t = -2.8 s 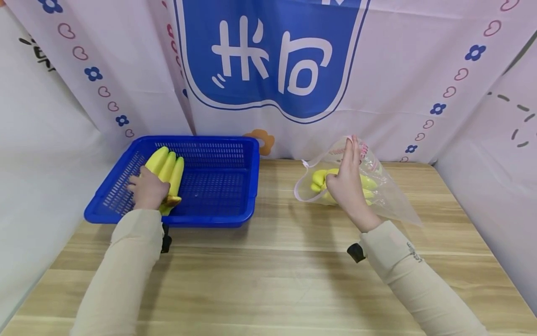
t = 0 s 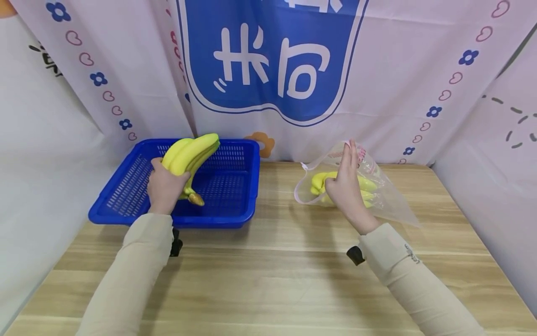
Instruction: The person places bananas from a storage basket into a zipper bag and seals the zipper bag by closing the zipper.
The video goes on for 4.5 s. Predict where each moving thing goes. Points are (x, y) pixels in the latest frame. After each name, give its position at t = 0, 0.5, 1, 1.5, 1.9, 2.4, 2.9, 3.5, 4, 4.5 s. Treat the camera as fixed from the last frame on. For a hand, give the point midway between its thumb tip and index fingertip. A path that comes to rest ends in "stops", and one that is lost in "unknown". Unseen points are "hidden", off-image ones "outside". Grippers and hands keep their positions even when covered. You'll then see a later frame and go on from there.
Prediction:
yellow banana bunch with brown stem: (190, 161) (210, 154) (239, 148) (270, 156) (284, 165) (293, 172) (297, 172) (300, 171) (303, 170) (306, 169)
left hand: (168, 165) (188, 158) (216, 149) (244, 153) (257, 159) (269, 165) (272, 167) (275, 173) (281, 173) (287, 170)

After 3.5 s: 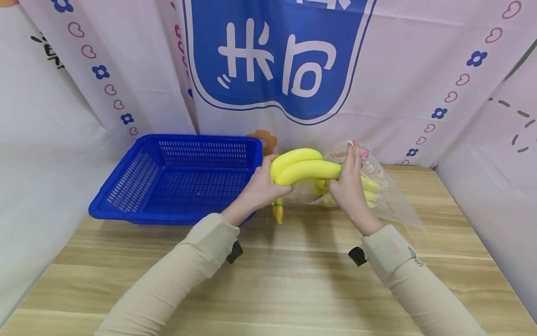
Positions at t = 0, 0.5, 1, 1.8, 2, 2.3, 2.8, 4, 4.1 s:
yellow banana bunch with brown stem: (303, 170) (306, 170) (310, 168) (312, 168) (309, 167) (307, 167) (315, 172) (320, 170) (321, 170)
left hand: (278, 171) (284, 172) (291, 169) (298, 167) (293, 166) (289, 167) (300, 172) (306, 180) (305, 179)
right hand: (338, 162) (335, 164) (333, 166) (325, 170) (317, 166) (314, 176) (320, 174) stops

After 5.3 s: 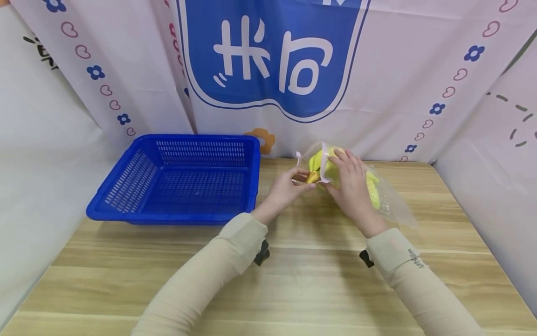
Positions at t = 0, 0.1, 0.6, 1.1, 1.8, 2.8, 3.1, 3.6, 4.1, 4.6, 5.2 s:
yellow banana bunch with brown stem: (328, 164) (330, 163) (335, 159) (341, 161) (350, 165) (344, 172) (335, 171) (329, 174) (328, 179) stops
clear zipper bag: (354, 183) (354, 183) (354, 181) (355, 176) (350, 168) (334, 167) (329, 170) (323, 175) stops
yellow banana bunch with pale stem: hidden hidden hidden (345, 186) (342, 191) (316, 186) (308, 185) (304, 188) stops
left hand: (305, 180) (305, 179) (306, 172) (296, 169) (295, 178) (276, 141) (276, 135) (276, 137) (273, 137) stops
right hand: (318, 171) (316, 174) (318, 175) (332, 154) (363, 126) (396, 118) (389, 128) (384, 138) unknown

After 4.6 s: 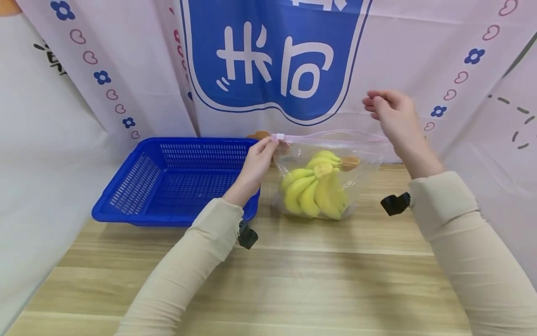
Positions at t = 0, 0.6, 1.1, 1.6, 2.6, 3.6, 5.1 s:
right hand: (361, 95) (287, 123) (281, 136) (276, 138) (277, 144) (279, 145) (296, 149)

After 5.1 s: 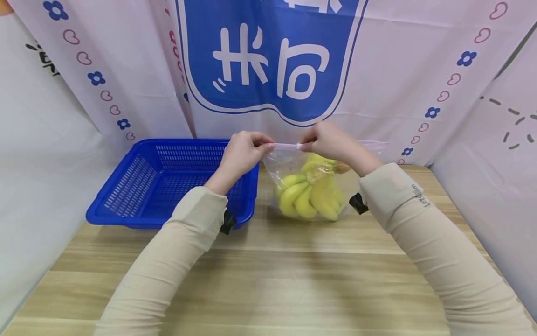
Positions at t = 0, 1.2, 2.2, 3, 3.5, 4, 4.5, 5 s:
left hand: (267, 145) (264, 144) (261, 144) (261, 144) (258, 146) (254, 148) (259, 151) (279, 171)
right hand: (293, 150) (310, 146) (327, 144) (343, 145) (352, 146) (360, 149) (355, 153) (338, 149)

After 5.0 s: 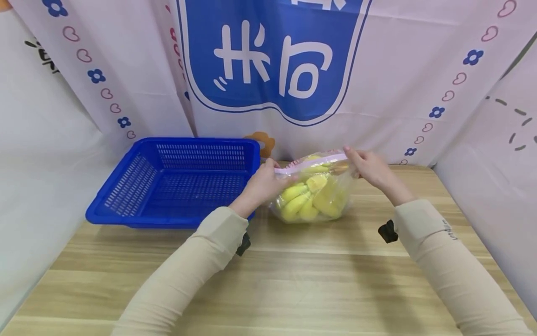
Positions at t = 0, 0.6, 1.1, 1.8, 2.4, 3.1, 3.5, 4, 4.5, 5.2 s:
yellow banana bunch with brown stem: (328, 184) (327, 186) (325, 183) (320, 178) stops
yellow banana bunch with pale stem: (299, 201) (299, 201) (299, 200) (298, 199) (298, 203) (300, 208) (299, 210) stops
left hand: (280, 171) (281, 174) (278, 173) (281, 176) (276, 181) (279, 187) (282, 190) stops
right hand: (340, 149) (334, 157) (329, 160) (325, 167) (319, 173) (318, 181) (320, 186) (320, 190) (320, 194) (320, 199)

